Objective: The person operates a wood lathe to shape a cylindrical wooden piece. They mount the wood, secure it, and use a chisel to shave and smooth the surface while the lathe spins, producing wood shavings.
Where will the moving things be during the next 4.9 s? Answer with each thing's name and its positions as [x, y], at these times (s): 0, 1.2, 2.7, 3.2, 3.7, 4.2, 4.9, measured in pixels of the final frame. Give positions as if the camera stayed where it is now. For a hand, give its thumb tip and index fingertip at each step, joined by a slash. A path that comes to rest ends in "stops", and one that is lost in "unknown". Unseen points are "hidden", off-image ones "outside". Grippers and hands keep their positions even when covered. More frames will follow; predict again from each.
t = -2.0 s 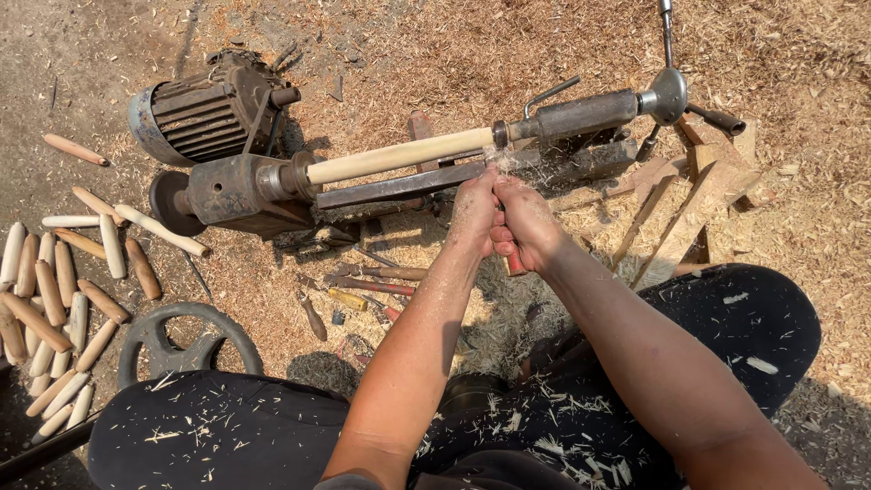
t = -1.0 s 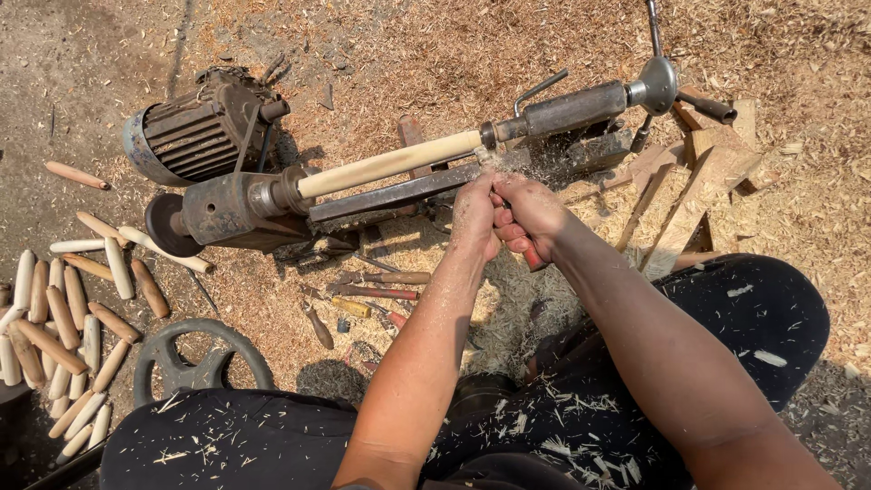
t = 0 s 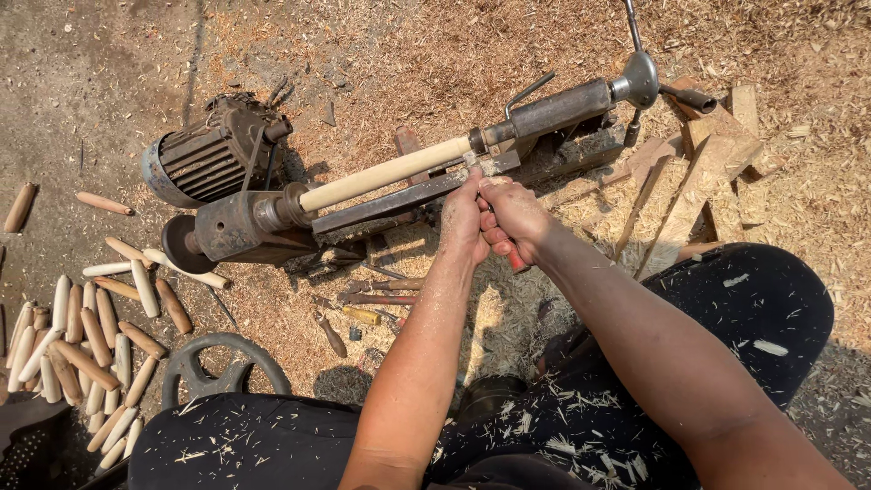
narrow gouge with red handle: [495, 214] [499, 216] [457, 285] [425, 292] [428, 261] hidden hidden
wide flat chisel with brown wooden handle: [392, 284] [392, 284] [392, 284] [392, 284] [374, 257] [358, 285] [346, 271]
left hand: [469, 166]/[476, 197] [476, 166]/[482, 196] [350, 290]/[357, 292] [279, 278]/[291, 272] [288, 265]/[301, 262] [326, 238]/[347, 251] [318, 220]/[345, 238]
right hand: [484, 179]/[486, 204] [488, 181]/[489, 204] [436, 281]/[446, 289] [416, 281]/[426, 275] [382, 282]/[382, 269] [345, 250]/[341, 276] [334, 229]/[330, 258]

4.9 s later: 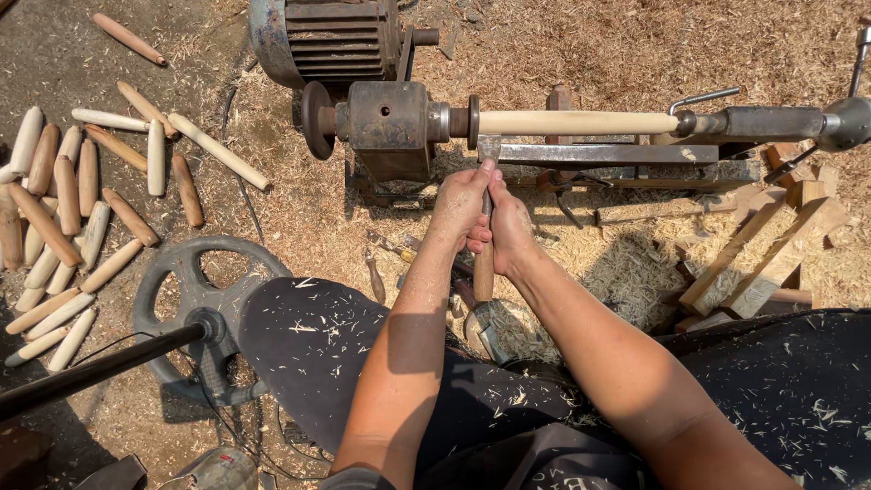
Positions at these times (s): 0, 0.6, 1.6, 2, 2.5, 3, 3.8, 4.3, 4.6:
wide flat chisel with brown wooden handle: [486, 220] [489, 218] [483, 234] [496, 229] [509, 231] [523, 235] [543, 232] [566, 232] [571, 231]
left hand: [488, 158]/[496, 187] [477, 163]/[502, 178] [479, 172]/[497, 186] [491, 174]/[505, 193] [505, 179]/[515, 179] [518, 175]/[526, 189] [543, 172]/[550, 190] [557, 170]/[572, 191] [564, 170]/[579, 191]
right hand: [497, 173]/[482, 201] [492, 177]/[479, 194] [488, 191]/[478, 197] [504, 188]/[489, 193] [512, 197]/[495, 210] [534, 182]/[513, 193] [549, 196]/[538, 210] [579, 183]/[563, 207] [585, 184]/[570, 208]

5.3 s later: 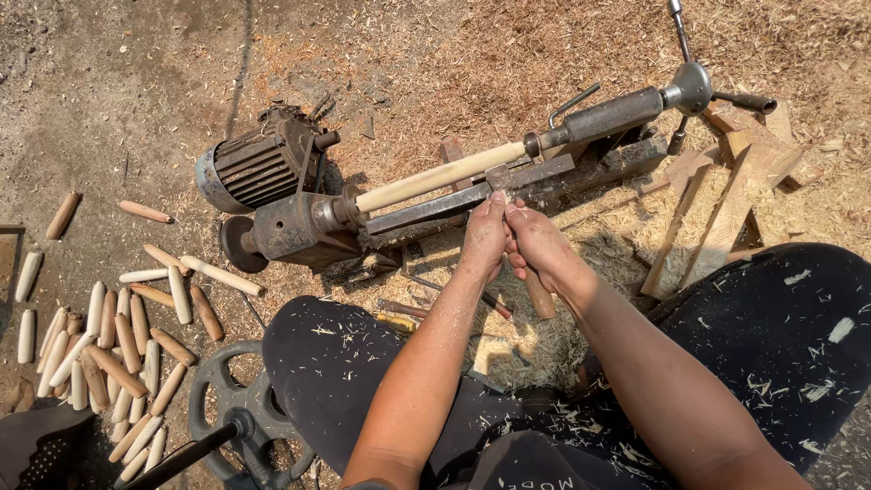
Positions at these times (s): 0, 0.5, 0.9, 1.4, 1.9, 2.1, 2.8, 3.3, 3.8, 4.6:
wide flat chisel with brown wooden handle: [521, 246] [523, 246] [524, 246] [526, 246] [527, 245] [528, 246] [525, 249] [520, 244] [511, 246] [492, 249]
left hand: [496, 194]/[523, 206] [496, 190]/[522, 202] [498, 190]/[521, 206] [500, 193]/[526, 204] [500, 190]/[527, 202] [499, 190]/[526, 203] [500, 190]/[520, 209] [496, 197]/[512, 206] [486, 193]/[507, 209] [463, 205]/[479, 209]
right hand: [510, 205]/[507, 231] [507, 204]/[505, 229] [506, 207]/[505, 230] [510, 205]/[510, 230] [510, 204]/[508, 228] [509, 205]/[507, 229] [506, 208]/[503, 231] [505, 208]/[500, 229] [489, 211]/[489, 230] [475, 221]/[472, 237]

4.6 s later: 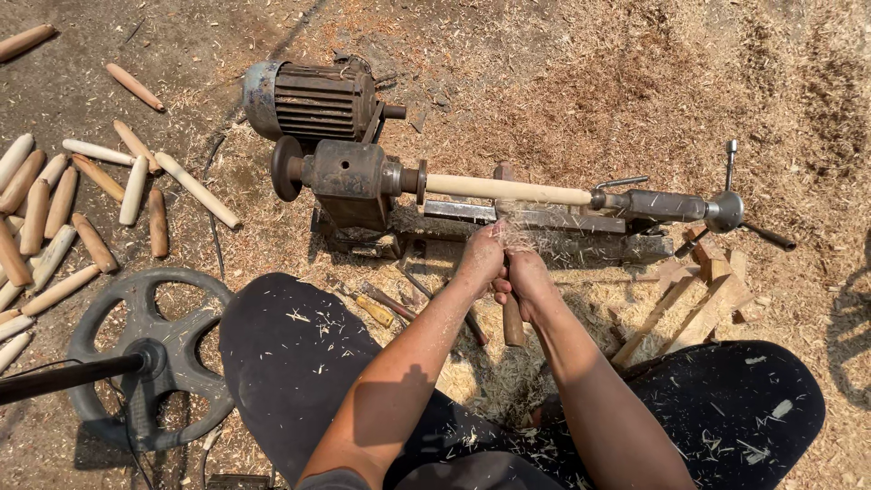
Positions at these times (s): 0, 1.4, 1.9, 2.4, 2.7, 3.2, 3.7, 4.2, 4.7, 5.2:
wide flat chisel with brown wooden handle: [509, 276] [477, 276] [453, 274] [439, 266] [437, 270] [451, 275] [460, 280] [472, 281] [499, 286] [518, 288]
left hand: [499, 229]/[506, 239] [470, 225]/[478, 230] [444, 219]/[456, 238] [431, 213]/[445, 228] [437, 216]/[445, 235] [454, 228]/[462, 243] [466, 230]/[474, 248] [480, 229]/[487, 246] [514, 231]/[518, 255] [530, 234]/[535, 255]
right hand: [509, 246]/[501, 258] [467, 233]/[454, 248] [437, 228]/[423, 246] [426, 225]/[412, 241] [432, 233]/[418, 243] [450, 242]/[437, 257] [463, 250]/[450, 257] [475, 261]/[465, 259] [507, 260]/[497, 266] [528, 266]/[518, 261]

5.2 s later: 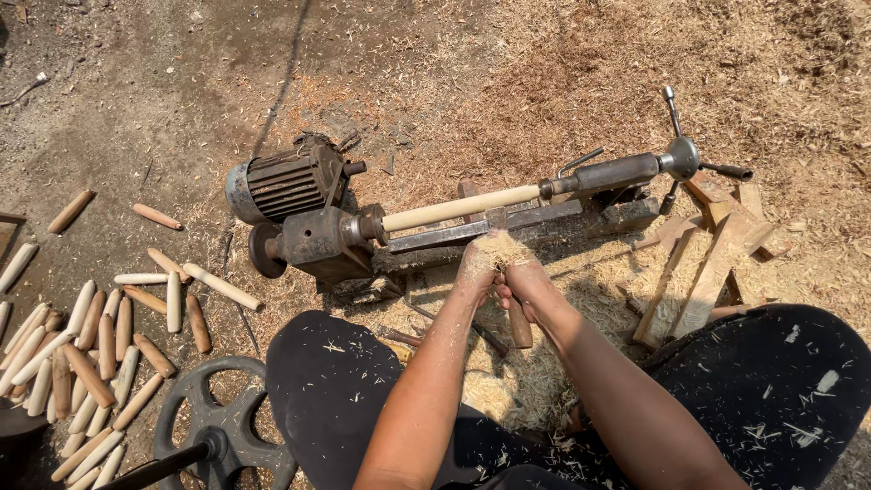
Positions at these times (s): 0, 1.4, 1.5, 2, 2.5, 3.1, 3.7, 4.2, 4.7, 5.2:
wide flat chisel with brown wooden handle: [510, 280] [494, 280] [504, 298] [451, 320] stops
pointed parting tool with orange-red handle: [429, 359] [429, 359] [429, 359] [429, 359] [424, 355] [418, 350] [423, 271] [422, 246] [422, 242] [428, 246]
left hand: [495, 227]/[508, 246] [446, 247]/[448, 267] [414, 255]/[411, 275] [319, 268]/[326, 270] [303, 272]/[311, 272] [360, 277]/[366, 283] [418, 243]/[441, 257] [412, 225]/[437, 237] stops
right hand: [504, 259]/[493, 256] [470, 267]/[477, 281] [470, 288]/[483, 297] [464, 303]/[465, 298] [422, 346]/[420, 325] [431, 354]/[435, 343] [426, 253]/[420, 269] [421, 231]/[411, 245] [420, 226]/[414, 240] [425, 232]/[414, 243]

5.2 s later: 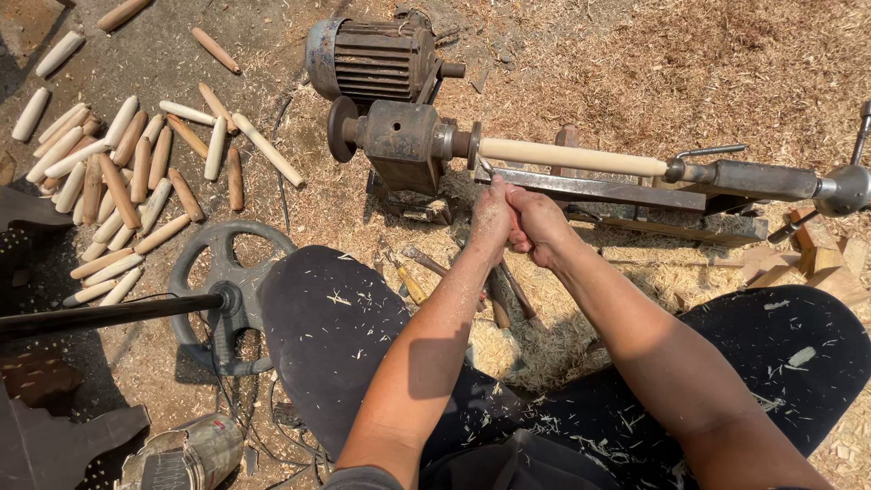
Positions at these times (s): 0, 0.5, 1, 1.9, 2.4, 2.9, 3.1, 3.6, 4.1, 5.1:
wide flat chisel with brown wooden handle: [497, 298] [497, 298] [497, 298] [496, 260] [482, 248] [484, 249] [481, 248] [467, 253] [481, 258] [535, 268]
pointed parting tool with orange-red handle: [504, 207] [505, 243] [489, 286] hidden hidden hidden hidden hidden hidden hidden
left hand: [495, 177]/[519, 195] [500, 221]/[516, 239] [461, 223]/[466, 229] [498, 220]/[504, 240] [490, 201]/[501, 223] [488, 202]/[504, 220] [486, 201]/[498, 221] [481, 208]/[490, 224] [492, 210]/[502, 230] [545, 219]/[552, 241]
right hand: [509, 191]/[492, 199] [513, 234]/[504, 255] [528, 280]/[532, 273] [500, 253]/[483, 267] [490, 224]/[478, 237] [488, 228]/[475, 247] [487, 226]/[476, 237] [475, 239]/[460, 243] [491, 244]/[478, 239] [545, 245]/[525, 253]

